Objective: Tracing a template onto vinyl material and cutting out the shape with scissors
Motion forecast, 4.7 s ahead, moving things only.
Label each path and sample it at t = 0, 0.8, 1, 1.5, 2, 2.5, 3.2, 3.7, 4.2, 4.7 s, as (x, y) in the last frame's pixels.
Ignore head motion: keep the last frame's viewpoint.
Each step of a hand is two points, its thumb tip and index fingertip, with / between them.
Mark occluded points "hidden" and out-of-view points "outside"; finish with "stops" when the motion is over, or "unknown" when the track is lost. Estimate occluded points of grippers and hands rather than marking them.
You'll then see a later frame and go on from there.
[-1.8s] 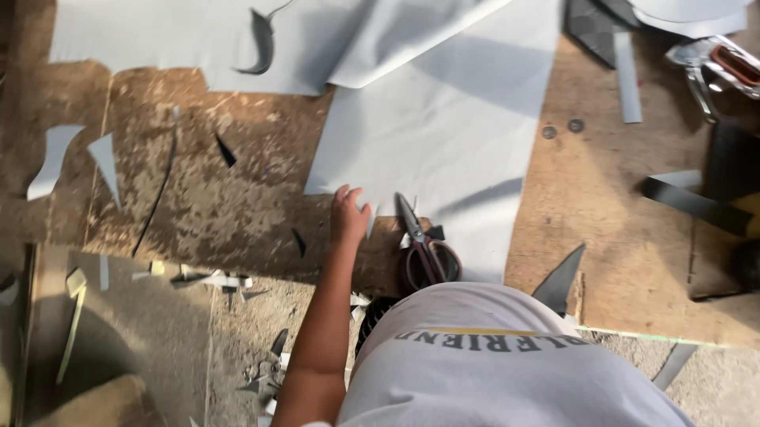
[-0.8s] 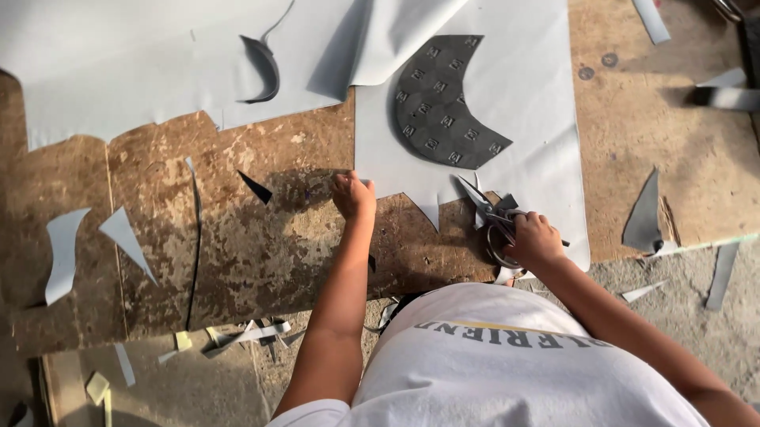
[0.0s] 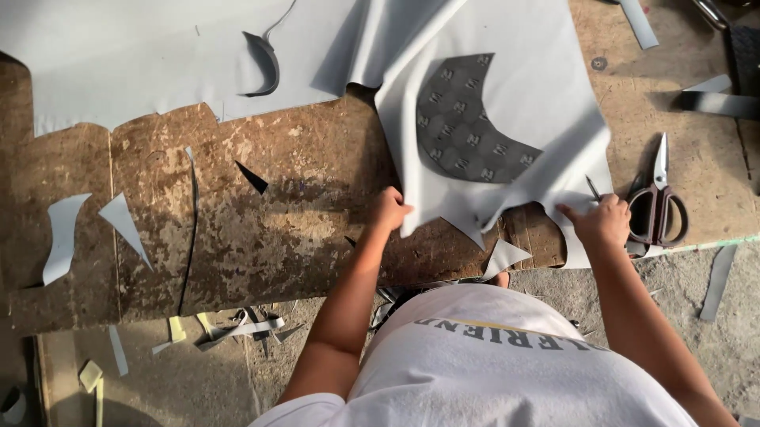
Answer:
large light gray vinyl sheet: (511, 71) (531, 82) (528, 79) (516, 86) stops
black crescent template: (454, 130) (454, 130) (454, 130) (519, 149) (525, 168) (509, 154) (506, 164) (510, 168) stops
slim pen: (595, 192) (601, 209) (655, 232) (664, 210) (559, 239) (606, 195) (590, 204) (588, 211) stops
left hand: (409, 210)/(402, 204) (406, 226)/(394, 215) (427, 206)/(416, 198) (502, 183)/(481, 188) (457, 163)/(459, 152) (451, 157)/(449, 142) (438, 220)/(432, 200) stops
right hand: (556, 205)/(606, 202) (584, 221)/(605, 220) (631, 250)/(650, 248) (639, 218)/(661, 212) (548, 239)/(546, 232) (589, 200)/(595, 204) (571, 218)/(583, 221) (572, 227)/(587, 232) (569, 224)/(584, 228) (568, 224)/(580, 227)

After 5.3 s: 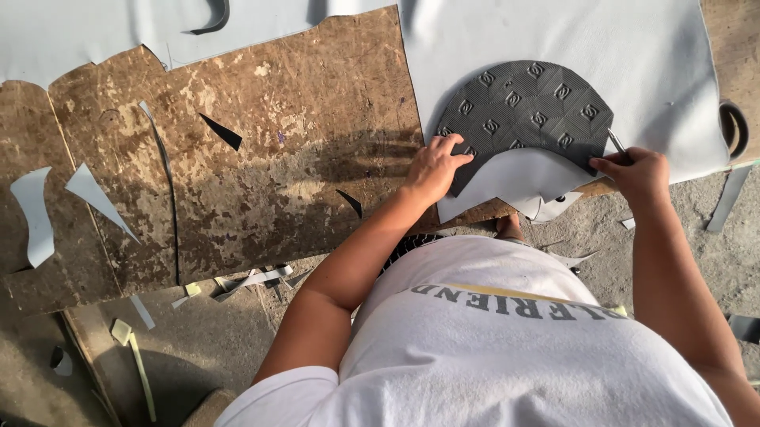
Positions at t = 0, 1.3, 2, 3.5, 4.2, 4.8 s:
slim pen: (619, 146) (488, 192) (654, 158) (452, 178) (444, 106) (614, 80)
left hand: (450, 166)/(471, 156) (460, 163)/(499, 141) (446, 167)/(502, 136) (472, 189)/(508, 153) (483, 159)/(518, 136) (491, 154)/(512, 136)
right hand: (590, 162)/(603, 162) (477, 190)/(469, 195) (641, 152)/(628, 155) (451, 185)/(450, 184) (440, 108)/(445, 106) (604, 73)/(607, 87)

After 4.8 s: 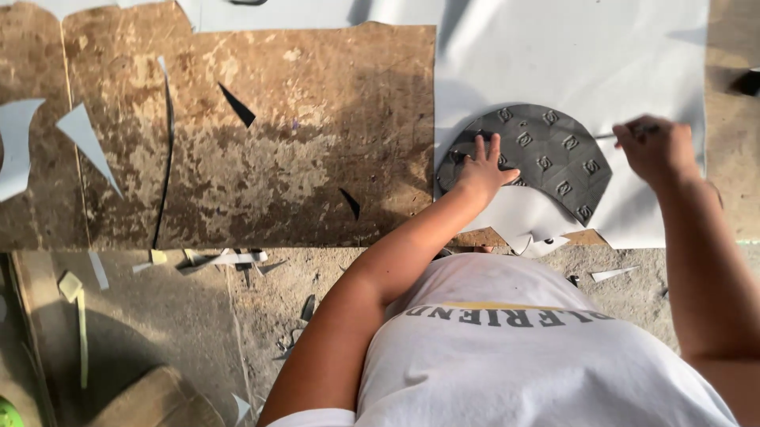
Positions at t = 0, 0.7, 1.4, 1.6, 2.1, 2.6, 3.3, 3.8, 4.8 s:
black crescent template: (534, 145) (543, 174) (613, 63) (606, 61) (598, 66) (604, 65) (599, 67) (613, 59) (619, 50)
slim pen: (623, 133) (656, 206) (744, 134) (712, 131) (695, 130) (706, 128) (698, 126) (708, 121) (563, 103)
left hand: (496, 178)/(519, 165) (469, 203)/(477, 179) (482, 89)/(489, 74) (490, 67)/(499, 51) (505, 73)/(511, 44) (509, 75)/(515, 47) (507, 78)/(511, 50) (527, 78)/(561, 77) (550, 66)/(573, 76)
right hand: (616, 125)/(616, 139) (619, 203)/(649, 205) (675, 133)/(712, 131) (654, 140)/(683, 136) (647, 144)/(665, 135) (655, 142)/(676, 129) (647, 141)/(664, 135) (662, 140)/(674, 126) (563, 106)/(558, 97)

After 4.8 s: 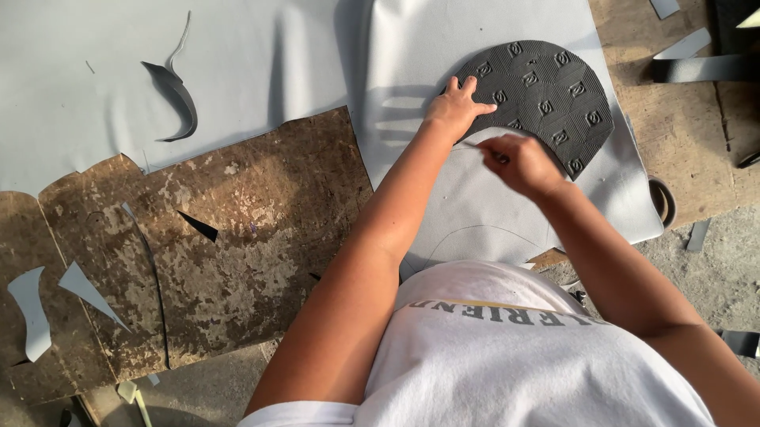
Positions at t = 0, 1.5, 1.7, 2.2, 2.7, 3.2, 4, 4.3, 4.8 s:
black crescent template: (534, 89) (534, 89) (534, 89) (534, 89) (534, 89) (534, 89) (498, 100) outside (688, 4)
slim pen: (487, 151) (610, 184) (653, 100) (446, 107) (449, 48) (596, 27) (609, 79) outside (689, 53)
left hand: (469, 109)/(496, 110) (582, 142)/(554, 79) (579, 146)/(554, 82) (580, 141)/(544, 115) (583, 145)/(554, 75) (584, 145)/(555, 76) (543, 239)/(541, 199) (538, 234)/(536, 203) (544, 247)/(535, 205)
right hand: (488, 154)/(481, 146) (619, 180)/(618, 177) (646, 109)/(653, 91) (444, 113)/(447, 116) (446, 49)/(451, 49) (593, 22)/(596, 26) (558, 120)/(589, 100) (683, 2)/outside (680, 108)/(698, 75)

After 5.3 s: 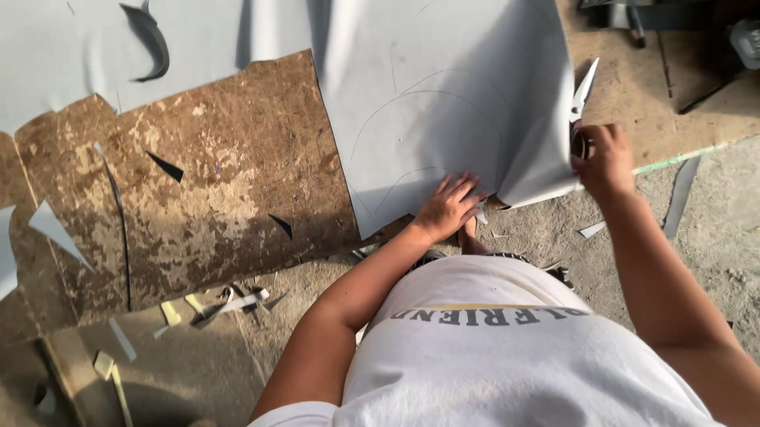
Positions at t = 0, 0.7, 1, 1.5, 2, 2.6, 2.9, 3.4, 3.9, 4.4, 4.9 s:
large light gray vinyl sheet: (410, 47) (410, 47) (416, 32) (413, 33) (414, 34) (411, 40) (410, 40) (403, 28) stops
scissors with maroon handles: (578, 119) (664, 230) (523, 252) (497, 220) (497, 211) (502, 183) (505, 172) (523, 139) (513, 134) (492, 110) (482, 89)
left hand: (482, 210)/(488, 191) (472, 247)/(465, 239) (482, 194)/(485, 186) (481, 189)/(480, 188) (483, 189)/(481, 190) (482, 188)/(479, 188) (478, 182)/(483, 174) (485, 175)/(492, 151) (483, 177)/(492, 153) (482, 178)/(490, 156) (479, 178)/(486, 158)
right hand: (577, 158)/(585, 127) (637, 232)/(668, 219) (508, 249)/(504, 249) (482, 209)/(479, 223) (489, 200)/(482, 217) (496, 168)/(490, 189) (501, 157)/(501, 181) (509, 146)/(522, 162) (498, 136)/(512, 152) (482, 115)/(500, 129) (472, 99)/(493, 99)

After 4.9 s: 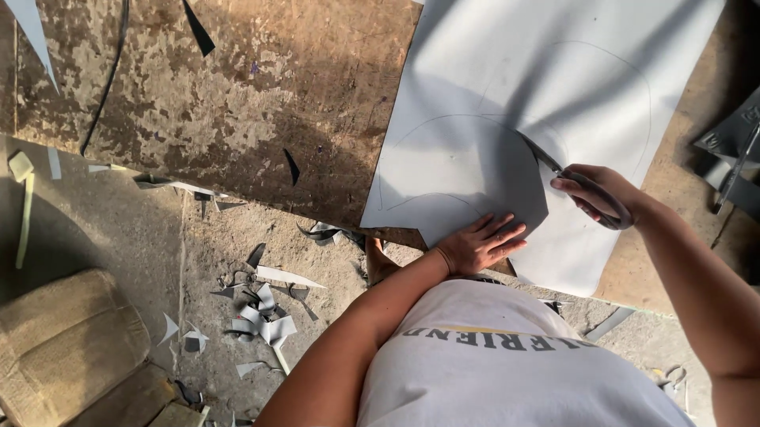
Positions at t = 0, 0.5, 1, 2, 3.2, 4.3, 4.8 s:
scissors with maroon handles: (564, 174) (543, 142) (523, 120) (468, 106) (394, 149) (543, 318) (473, 291)
rounded light gray vinyl piece: hidden hidden hidden (446, 184) (453, 194) (554, 188) (451, 141)
left hand: (506, 252)/(526, 240) (504, 254)/(523, 243) (507, 257)/(522, 245) (509, 256)/(517, 244) (514, 258)/(524, 244) (547, 145)/(535, 118) (443, 195)/(439, 193)
right hand: (552, 182)/(570, 194) (542, 157)/(547, 162) (523, 140)/(520, 139) (477, 122)/(477, 121) (403, 171)/(396, 151) (524, 317)/(533, 309) (456, 281)/(463, 280)

